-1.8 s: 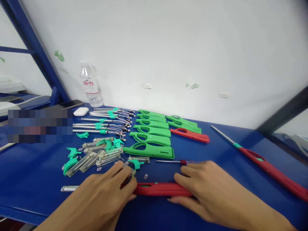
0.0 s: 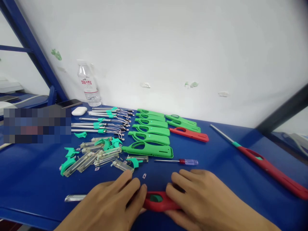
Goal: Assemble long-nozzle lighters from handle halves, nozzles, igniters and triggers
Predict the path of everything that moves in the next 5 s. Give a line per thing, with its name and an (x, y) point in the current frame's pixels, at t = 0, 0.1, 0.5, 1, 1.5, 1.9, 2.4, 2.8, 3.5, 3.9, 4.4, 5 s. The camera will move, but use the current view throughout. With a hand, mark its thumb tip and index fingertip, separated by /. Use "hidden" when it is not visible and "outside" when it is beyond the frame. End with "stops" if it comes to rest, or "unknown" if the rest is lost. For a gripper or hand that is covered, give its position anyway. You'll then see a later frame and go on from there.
red long-nozzle lighter: (152, 201) (152, 200) (152, 196) (152, 197) (152, 197) (150, 194) (149, 193) (150, 190) (150, 189) (149, 191) stops
right hand: (159, 204)/(173, 204) (162, 200)/(173, 202) (172, 198)/(167, 194) (165, 199)/(164, 194) (151, 228)/(163, 194) (156, 219)/(165, 191) (148, 213)/(157, 193) (156, 200)/(158, 191) (150, 207)/(155, 187) (151, 211)/(156, 192) (148, 219)/(155, 194) (149, 219)/(157, 196)

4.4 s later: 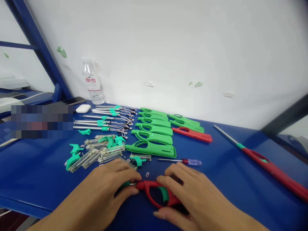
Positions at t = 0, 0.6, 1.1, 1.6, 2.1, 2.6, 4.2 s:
red long-nozzle lighter: (151, 191) (151, 192) (151, 191) (150, 191) (155, 185) (158, 191) (146, 201)
left hand: (132, 175)/(143, 183) (126, 174)/(140, 189) (133, 172)/(141, 188) (125, 176)/(136, 176) (122, 181)/(140, 175) (136, 188)/(161, 178) (117, 188)/(145, 188)
right hand: (151, 217)/(158, 192) (151, 217)/(159, 194) (152, 211)/(162, 196) (152, 206)/(161, 195) (151, 209)/(162, 184) (151, 218)/(162, 188) (162, 213)/(168, 204)

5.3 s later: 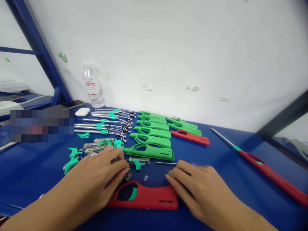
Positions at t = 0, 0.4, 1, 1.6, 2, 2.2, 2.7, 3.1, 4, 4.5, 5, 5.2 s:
small purple-handled screwdriver: (174, 164) (174, 164) (174, 164) (176, 164) (177, 166) (177, 161) (178, 163) (180, 167) (194, 168) (189, 158) (192, 163) (193, 166)
tiny screw: hidden hidden hidden hidden hidden hidden hidden hidden hidden (140, 170) (146, 182) (148, 182)
left hand: (124, 164)/(127, 175) (119, 162)/(128, 171) (124, 160)/(130, 168) (129, 161)/(131, 168) (128, 159)/(127, 170) (126, 159)/(126, 170) (124, 160)/(125, 171) (124, 175)/(134, 172) unknown
right hand: (172, 177)/(169, 185) (180, 160)/(178, 165) (183, 155)/(182, 162) (182, 158)/(183, 161) (182, 158)/(182, 167) (181, 157)/(181, 166) (183, 165)/(176, 165) (181, 168)/(178, 168) (196, 154)/(190, 175) (192, 148)/(188, 162) (194, 150)/(189, 165) (194, 154)/(188, 169)

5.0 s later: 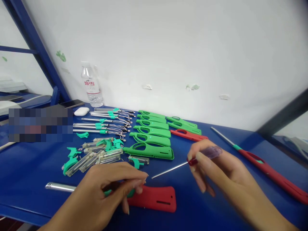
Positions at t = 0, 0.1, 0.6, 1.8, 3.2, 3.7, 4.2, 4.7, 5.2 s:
red long-nozzle lighter: (136, 198) (136, 198) (136, 198) (119, 192) hidden hidden (123, 191) stops
small purple-handled screwdriver: (192, 162) (191, 165) (190, 170) (200, 180) (211, 181) (210, 184) (204, 190) (200, 183) (199, 182)
left hand: (143, 177)/(149, 182) (142, 180)/(151, 184) (140, 178)/(156, 182) (167, 189)/(180, 178) unknown
right hand: (193, 149)/(189, 164) (193, 153)/(187, 168) (193, 158)/(184, 174) (192, 186)/(191, 167) (196, 181)/(217, 161) (200, 190)/(225, 168) (195, 195)/(198, 181) (192, 187)/(190, 175) (191, 184)/(185, 171)

